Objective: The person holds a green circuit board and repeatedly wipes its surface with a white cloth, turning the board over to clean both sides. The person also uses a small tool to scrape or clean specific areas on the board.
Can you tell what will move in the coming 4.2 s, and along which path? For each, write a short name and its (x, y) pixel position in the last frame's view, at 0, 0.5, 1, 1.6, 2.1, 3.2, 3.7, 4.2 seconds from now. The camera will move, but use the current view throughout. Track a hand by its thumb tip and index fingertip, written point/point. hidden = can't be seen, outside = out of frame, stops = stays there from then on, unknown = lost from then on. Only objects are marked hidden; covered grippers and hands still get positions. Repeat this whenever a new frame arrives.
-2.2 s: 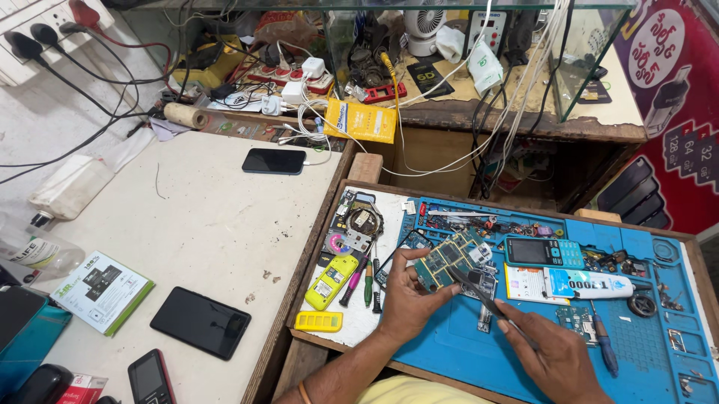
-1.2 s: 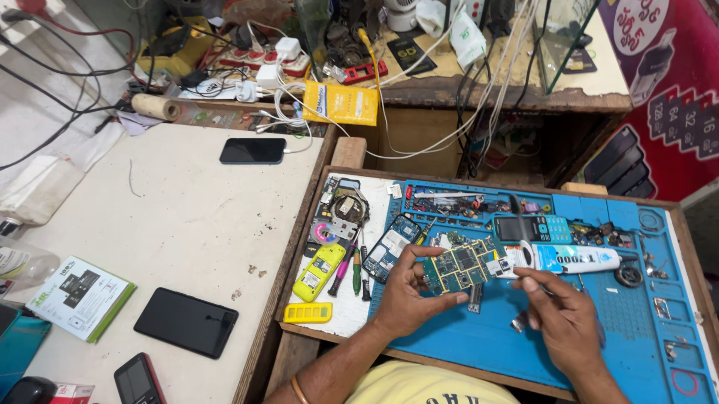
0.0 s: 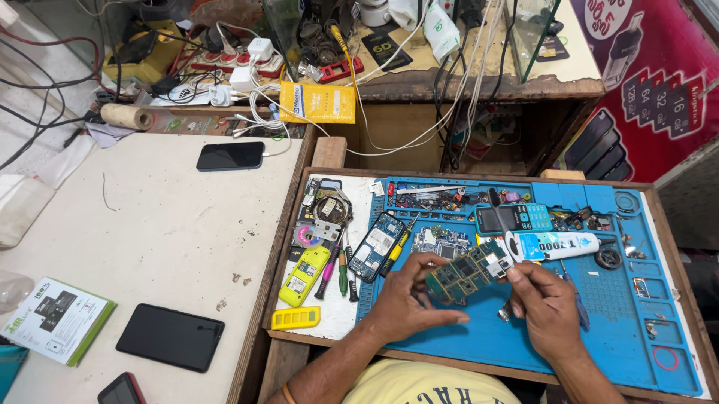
green circuit board with gold outlines: (469, 273) (466, 288) (467, 295) (465, 290) (464, 289) (462, 284) stops
black and white toothbrush: (510, 242) (493, 245) (487, 250) (488, 251) (487, 251) (483, 256) stops
left hand: (458, 319)/(441, 263) (452, 294)/(451, 265) (449, 288)/(453, 270) (449, 286)/(454, 269) (448, 286)/(453, 268) (444, 282)/(447, 261) stops
right hand: (512, 273)/(500, 280) (501, 281)/(489, 280) (492, 285)/(484, 287) (493, 287)/(484, 286) (490, 287)/(483, 286) (488, 291)/(480, 292) stops

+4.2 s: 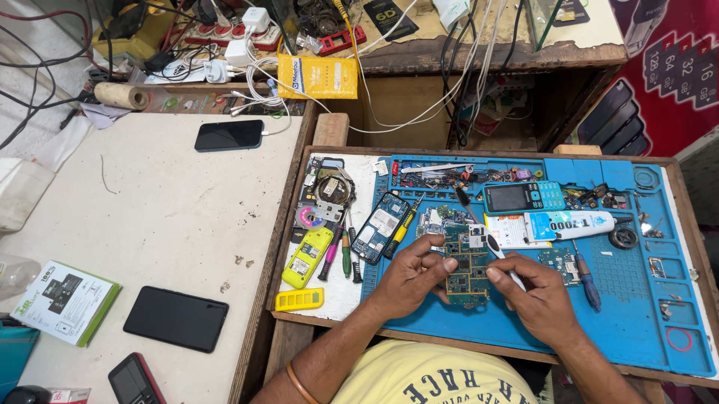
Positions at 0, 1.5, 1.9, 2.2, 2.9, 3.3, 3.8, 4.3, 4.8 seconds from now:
green circuit board with gold outlines: (466, 266) (465, 246) (465, 247) (465, 247) (469, 248) (468, 249) (459, 256) (403, 236) (403, 236)
black and white toothbrush: (489, 239) (536, 229) (534, 230) (533, 231) (506, 232) (503, 237) (489, 261) (497, 252) (494, 255)
left hand: (448, 264)/(452, 242) (442, 257)/(442, 225) (441, 258)/(441, 224) (442, 257)/(441, 225) (444, 260)/(444, 228) (446, 259)/(444, 242) (461, 277)/(462, 236) (373, 217)/(433, 219) (373, 216)/(431, 219)
right hand: (493, 276)/(486, 274) (576, 242)/(563, 271) (576, 244)/(561, 272) (574, 244)/(558, 273) (508, 269)/(501, 266) (494, 279)/(494, 273) (474, 301)/(479, 285) (498, 285)/(486, 271) (498, 285)/(512, 242)

